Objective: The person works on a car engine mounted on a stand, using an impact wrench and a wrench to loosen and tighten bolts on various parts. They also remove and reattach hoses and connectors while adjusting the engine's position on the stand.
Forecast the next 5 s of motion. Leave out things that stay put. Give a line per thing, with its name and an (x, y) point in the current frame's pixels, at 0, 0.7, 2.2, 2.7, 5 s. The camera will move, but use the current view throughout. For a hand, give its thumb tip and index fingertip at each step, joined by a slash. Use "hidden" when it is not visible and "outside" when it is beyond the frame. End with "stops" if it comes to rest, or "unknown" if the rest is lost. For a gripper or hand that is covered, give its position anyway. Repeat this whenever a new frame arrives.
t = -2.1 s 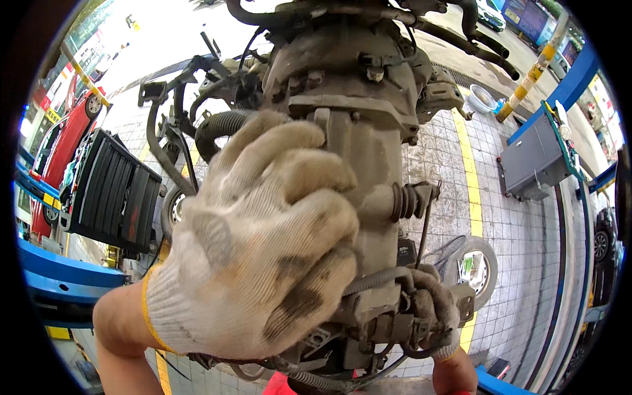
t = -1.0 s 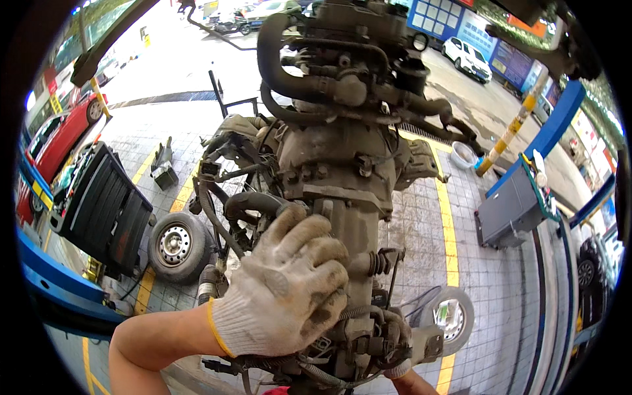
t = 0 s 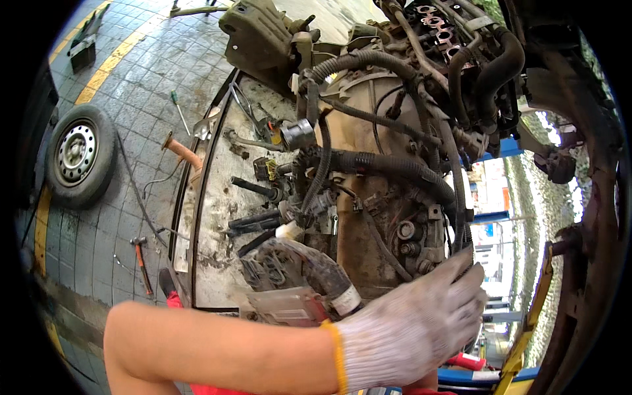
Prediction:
left hand: (447, 338)/(469, 309) (385, 358)/(405, 334) (384, 363)/(395, 334) (421, 347)/(394, 330) (434, 8)/(423, 3)
right hand: (429, 300)/(429, 290) (429, 311)/(425, 304) (405, 279)/(390, 267) (397, 271)/(390, 264) (390, 268)/(381, 261)

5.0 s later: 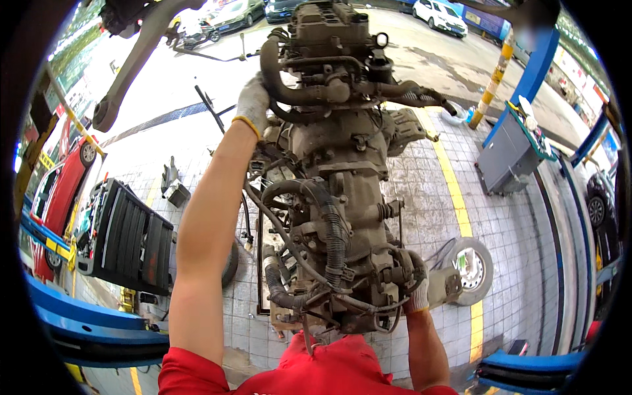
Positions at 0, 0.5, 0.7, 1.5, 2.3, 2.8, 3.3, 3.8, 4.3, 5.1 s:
silver slip-joint pliers: hidden hidden hidden hidden hidden hidden hidden (265, 192) (265, 192) (229, 191)
left hand: (264, 76)/(267, 73) (370, 75)/(337, 67) (371, 72)/(335, 65) (357, 73)/(333, 69) (358, 94)/(329, 84) (247, 305)/(244, 301) (265, 371)/(264, 374) (234, 348)/(236, 351) (238, 251)/(240, 249) (286, 182)/(288, 178)
right hand: (403, 256)/(398, 252) (400, 254)/(393, 250) (395, 252)/(389, 249) (392, 254)/(386, 250) (407, 244)/(404, 236) (392, 81)/(402, 61) (384, 76)/(392, 61) (391, 61)/(410, 53) (446, 69)/(425, 60) (385, 79)/(407, 67)

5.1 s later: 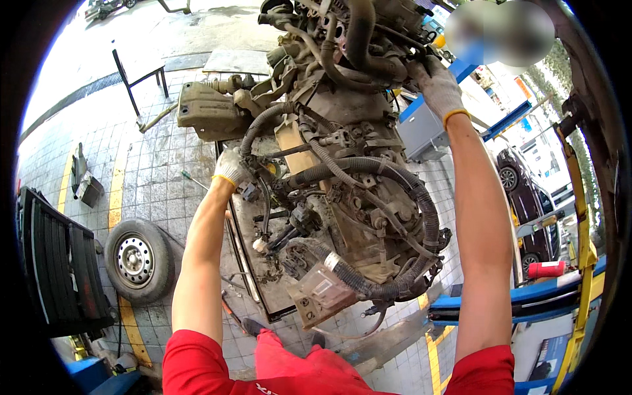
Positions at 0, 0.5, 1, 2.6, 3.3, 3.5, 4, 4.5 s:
silver slip-joint pliers: (190, 179) (160, 184) (359, 344) (469, 110) (455, 98) (449, 95) (446, 94) (441, 88)
left hand: (244, 158)/(244, 153) (157, 186)/(156, 181) (296, 346)/(263, 324) (444, 105)/(444, 111) (427, 99)/(422, 101) (420, 88)/(409, 88) (406, 58)/(392, 46) (399, 57)/(383, 46)
right hand: (414, 64)/(426, 58) (399, 56)/(410, 50) (457, 210)/(437, 161) (452, 142)/(456, 111) (439, 130)/(450, 109) (441, 133)/(447, 109) (448, 122)/(447, 111) (441, 115)/(451, 98)

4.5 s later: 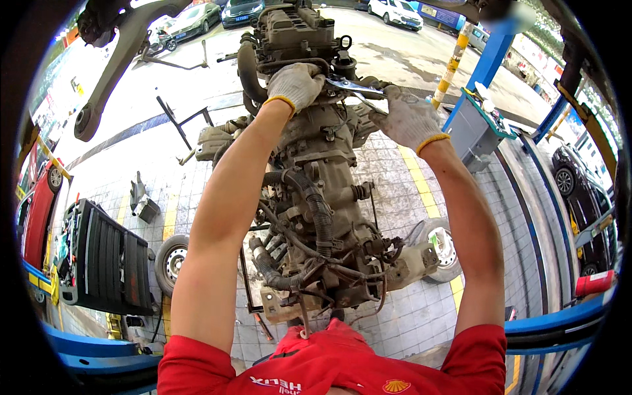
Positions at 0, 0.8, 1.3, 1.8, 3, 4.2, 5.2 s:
silver slip-joint pliers: (354, 90) (353, 88) (353, 89) (353, 88) (353, 76) (331, 88) (352, 83)
left hand: (321, 76)/(314, 71) (320, 79)/(313, 72) (322, 78)/(313, 72) (322, 77)/(313, 72) (321, 76)/(311, 68) (324, 60)/(323, 56) (319, 59)/(320, 56)
right hand: (379, 116)/(395, 96) (384, 115)/(390, 88) (387, 106)/(394, 101) (380, 106)/(388, 105) (389, 86)/(394, 83) (347, 106)/(355, 105) (384, 92)/(386, 89)

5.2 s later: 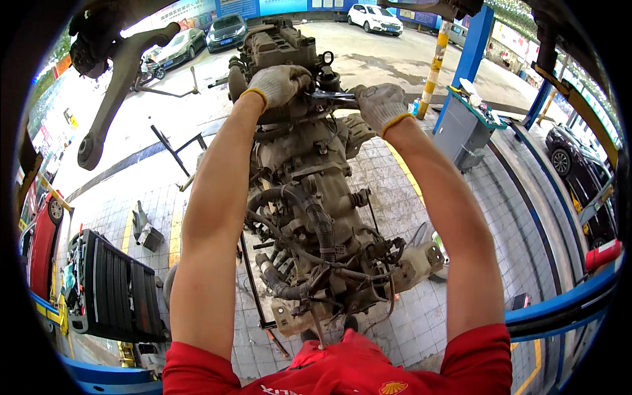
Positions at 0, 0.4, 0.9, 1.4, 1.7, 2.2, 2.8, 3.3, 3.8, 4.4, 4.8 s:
silver slip-joint pliers: (336, 97) (324, 102) (347, 92) (351, 112) (340, 118) (342, 136) (357, 126) (358, 134) (326, 122) (317, 115) (309, 111)
left hand: (303, 78)/(303, 75) (303, 78)/(305, 74) (301, 72)/(299, 64) (331, 148)/(326, 140) (325, 148)/(320, 150) (334, 168)/(331, 168) (314, 122)/(307, 116) (335, 139)/(332, 148) (311, 125)/(302, 119) (311, 83)/(302, 77) (302, 84)/(297, 76)
right hand: (367, 102)/(369, 98) (352, 120)/(356, 111) (377, 109)/(374, 102) (377, 140)/(363, 147) (379, 145)/(363, 153) (369, 172)/(355, 188) (360, 152)/(343, 181) (383, 149)/(360, 164) (334, 130)/(317, 137) (320, 117)/(302, 125) (310, 107)/(296, 115)

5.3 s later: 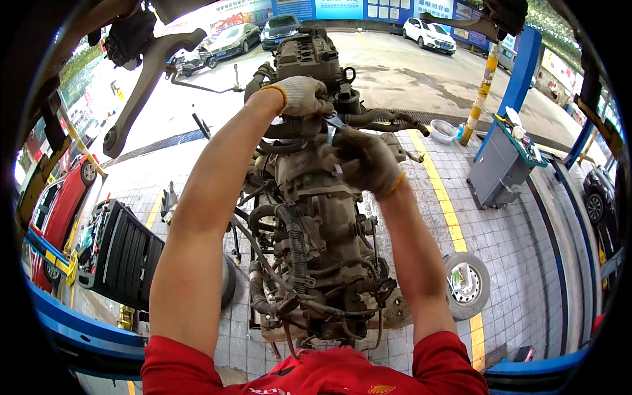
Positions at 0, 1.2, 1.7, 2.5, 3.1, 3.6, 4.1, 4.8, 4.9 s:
silver slip-joint pliers: (335, 128) (345, 102) (326, 90) (318, 86) (320, 67) (389, 105) (408, 139) (436, 199) (423, 200)
left hand: (331, 109)/(319, 96) (321, 97)/(312, 82) (329, 112)/(316, 109) (328, 110)/(311, 113) (319, 97)/(318, 97) (324, 89)/(315, 100) (287, 159)/(280, 142) (298, 163)/(294, 139) (297, 163)/(296, 139)
right hand: (339, 128)/(323, 137) (339, 106)/(347, 97) (325, 99)/(332, 82) (326, 97)/(330, 88) (309, 82)/(312, 82) (359, 78)/(359, 78) (472, 199)/(460, 200) (426, 212)/(412, 212) (414, 213)/(401, 214)

